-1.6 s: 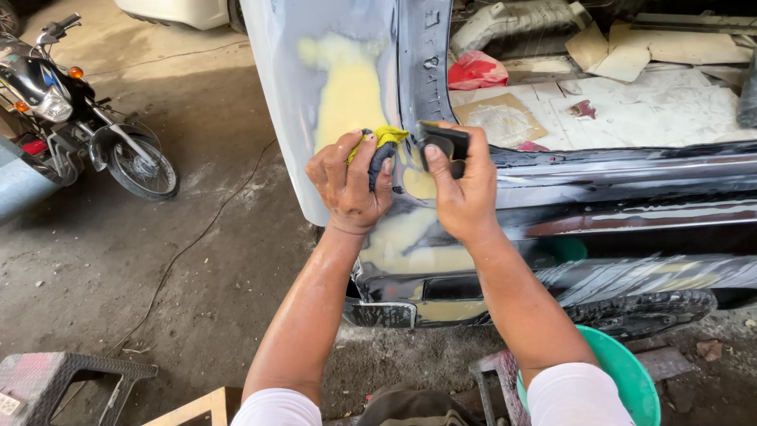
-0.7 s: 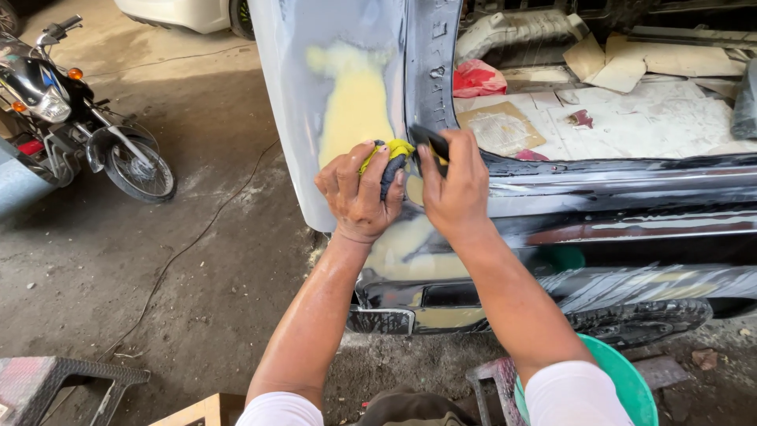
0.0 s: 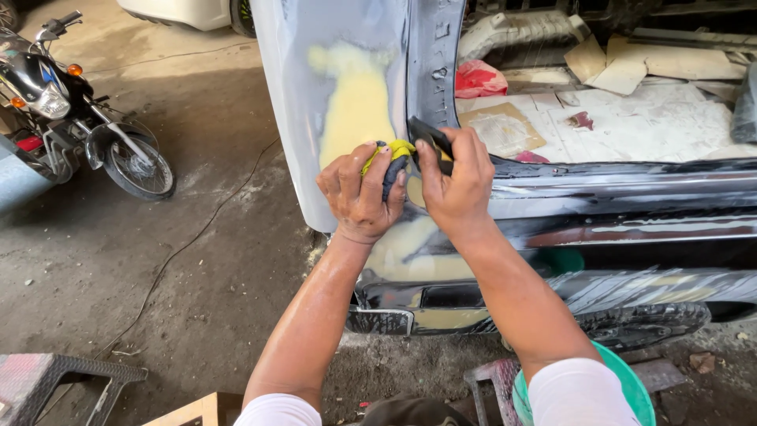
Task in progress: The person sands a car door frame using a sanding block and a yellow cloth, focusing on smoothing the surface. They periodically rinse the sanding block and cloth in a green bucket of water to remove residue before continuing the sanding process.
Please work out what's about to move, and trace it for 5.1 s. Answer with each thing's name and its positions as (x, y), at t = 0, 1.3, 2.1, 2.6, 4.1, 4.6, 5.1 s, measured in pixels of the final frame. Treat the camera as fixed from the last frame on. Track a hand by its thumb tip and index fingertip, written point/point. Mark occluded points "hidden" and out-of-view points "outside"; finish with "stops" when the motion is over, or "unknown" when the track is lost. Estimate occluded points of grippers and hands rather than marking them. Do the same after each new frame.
black sanding block wrapped in sandpaper: (429, 140) (433, 101) (430, 121) (431, 151) (431, 152) (431, 142) (433, 97)
right hand: (422, 142)/(438, 136) (424, 102)/(441, 96) (423, 119)/(439, 114) (425, 153)/(438, 146) (424, 157)/(439, 151) (423, 143)/(438, 135) (423, 96)/(441, 90)

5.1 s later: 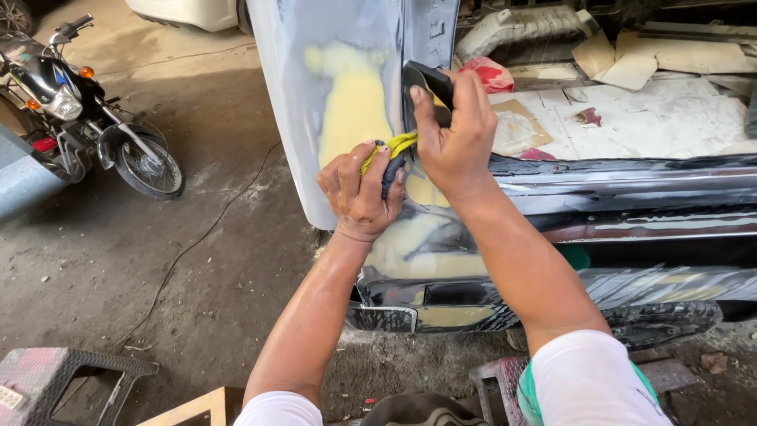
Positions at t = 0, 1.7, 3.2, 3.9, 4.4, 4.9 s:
black sanding block wrapped in sandpaper: (428, 88) (482, 177) (427, 149) (428, 116) (430, 159) (425, 135)
yellow and grey cloth: (390, 160) hidden (395, 173) stops
right hand: (418, 87)/(436, 81) (475, 182)/(488, 170) (425, 144)/(433, 131) (427, 123)/(436, 111) (424, 158)/(434, 142) (426, 140)/(436, 122)

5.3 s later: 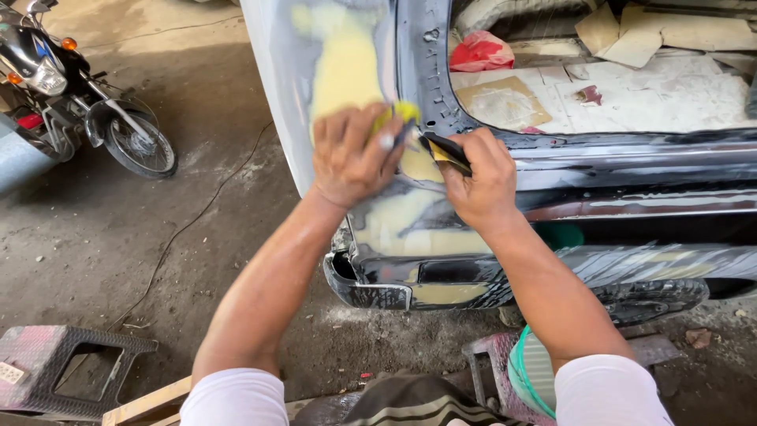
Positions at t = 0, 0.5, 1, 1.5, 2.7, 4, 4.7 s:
black sanding block wrapped in sandpaper: (446, 151) (505, 152) (517, 162) (405, 142) (400, 116) (391, 107) (416, 159)
yellow and grey cloth: (397, 120) (430, 108) (439, 142) (332, 72) (332, 85) stops
left hand: (404, 130)/(397, 112) (429, 133)/(422, 118) (429, 164)/(435, 151) (350, 90)/(332, 65) (349, 96)/(329, 73) (350, 100)/(329, 79) (349, 102)/(330, 82)
right hand: (443, 157)/(449, 145) (489, 148)/(507, 145) (507, 155)/(525, 149) (424, 142)/(411, 125) (416, 119)/(407, 99) (404, 115)/(400, 97) (431, 152)/(422, 135)

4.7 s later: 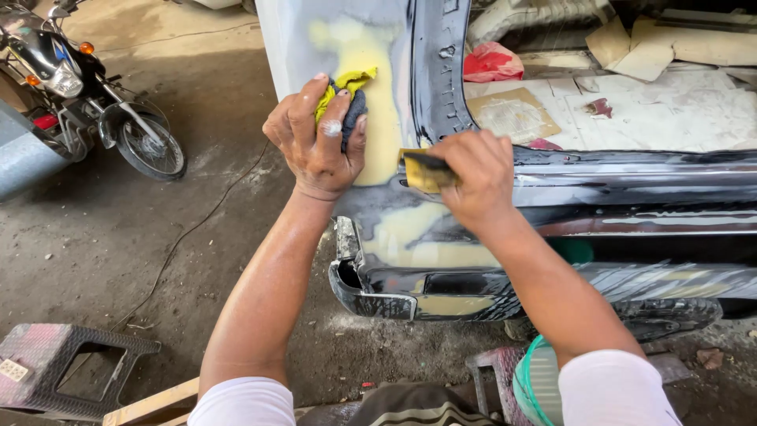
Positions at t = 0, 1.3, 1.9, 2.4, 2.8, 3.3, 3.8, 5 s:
black sanding block wrapped in sandpaper: (426, 169) (475, 185) (475, 182) (479, 180) (457, 199) (445, 175) (454, 187) (436, 157)
yellow and grey cloth: (345, 98) (403, 204) (401, 186) (415, 200) (417, 219) (424, 205) (410, 189) (428, 207)
left hand: (362, 114)/(344, 95) (438, 211)/(437, 189) (434, 188)/(418, 167) (448, 209)/(441, 177) (440, 221)/(439, 161) (423, 199)/(427, 158) (419, 214)/(450, 183) (405, 176)/(417, 152)
right hand: (440, 162)/(432, 146) (459, 188)/(449, 162) (463, 192)/(455, 171) (459, 194)/(462, 160) (475, 195)/(466, 171) (493, 174)/(485, 139) (478, 145)/(472, 152) (448, 166)/(450, 156)

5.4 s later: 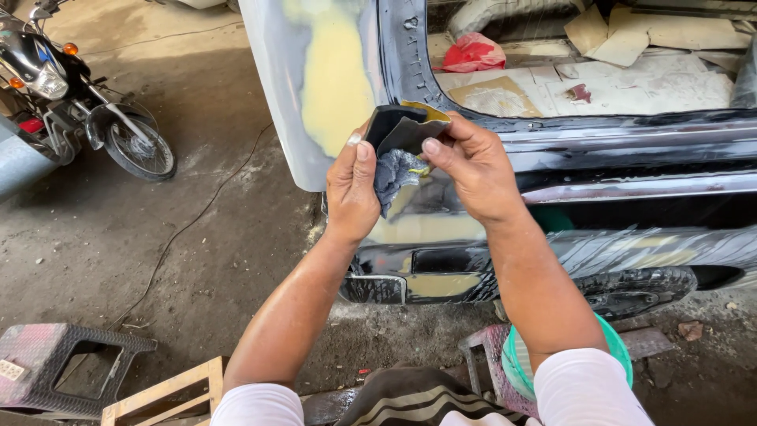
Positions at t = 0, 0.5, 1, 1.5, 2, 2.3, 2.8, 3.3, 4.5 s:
black sanding block wrapped in sandpaper: (405, 127) (422, 146) (426, 134) (432, 147) (426, 135) (421, 137) (419, 140) (424, 127) (421, 137)
yellow and grey cloth: (399, 175) (406, 202) (404, 182) (410, 198) (411, 183) (406, 183) (399, 183) (383, 159) (398, 181)
left hand: (367, 145)/(385, 120) (395, 167)/(416, 153) (387, 149)/(398, 150) (403, 165)/(399, 176) (401, 159)/(395, 165) (382, 154)/(385, 159) (374, 154)/(376, 161) (386, 146)/(374, 130) (400, 158)/(393, 150)
right hand: (427, 142)/(422, 129) (428, 153)/(435, 135) (437, 141)/(444, 123) (439, 148)/(434, 128) (442, 142)/(434, 106) (437, 142)/(440, 123) (438, 149)/(441, 122) (440, 132)/(447, 113) (433, 147)/(451, 131)

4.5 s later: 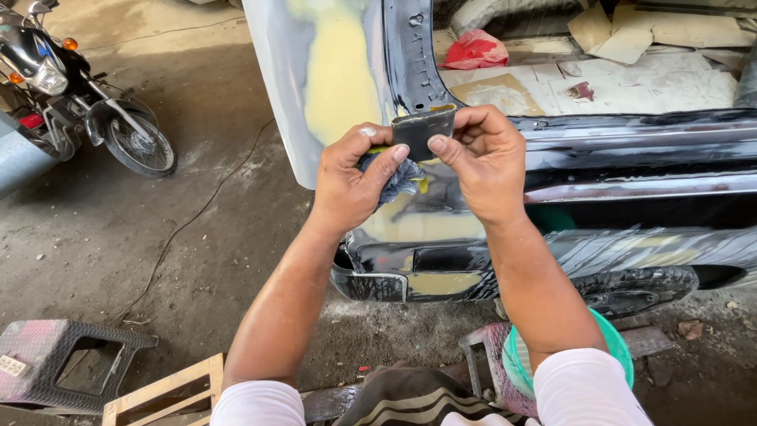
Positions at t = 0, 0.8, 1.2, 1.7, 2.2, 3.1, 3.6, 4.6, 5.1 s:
black sanding block wrapped in sandpaper: (423, 131) (400, 130) (367, 101) (313, 83) (367, 43) (368, 93) (404, 145) (380, 156) (366, 101)
yellow and grey cloth: (400, 176) (412, 187) (404, 152) (361, 30) (444, 143) (463, 135) (472, 129) (473, 134) (474, 136)
left hand: (403, 152)/(395, 145) (410, 158)/(390, 152) (380, 117)/(363, 113) (344, 102)/(319, 106) (374, 76)/(373, 45) (386, 120)/(392, 99) (394, 144)/(400, 130) (392, 154)/(389, 144) (391, 130)/(391, 116)
right hand: (435, 141)/(453, 125) (422, 127)/(423, 124) (401, 163)/(417, 135) (341, 45)/(356, 16) (425, 157)/(428, 134) (447, 137)/(459, 116) (454, 133)/(465, 111) stops

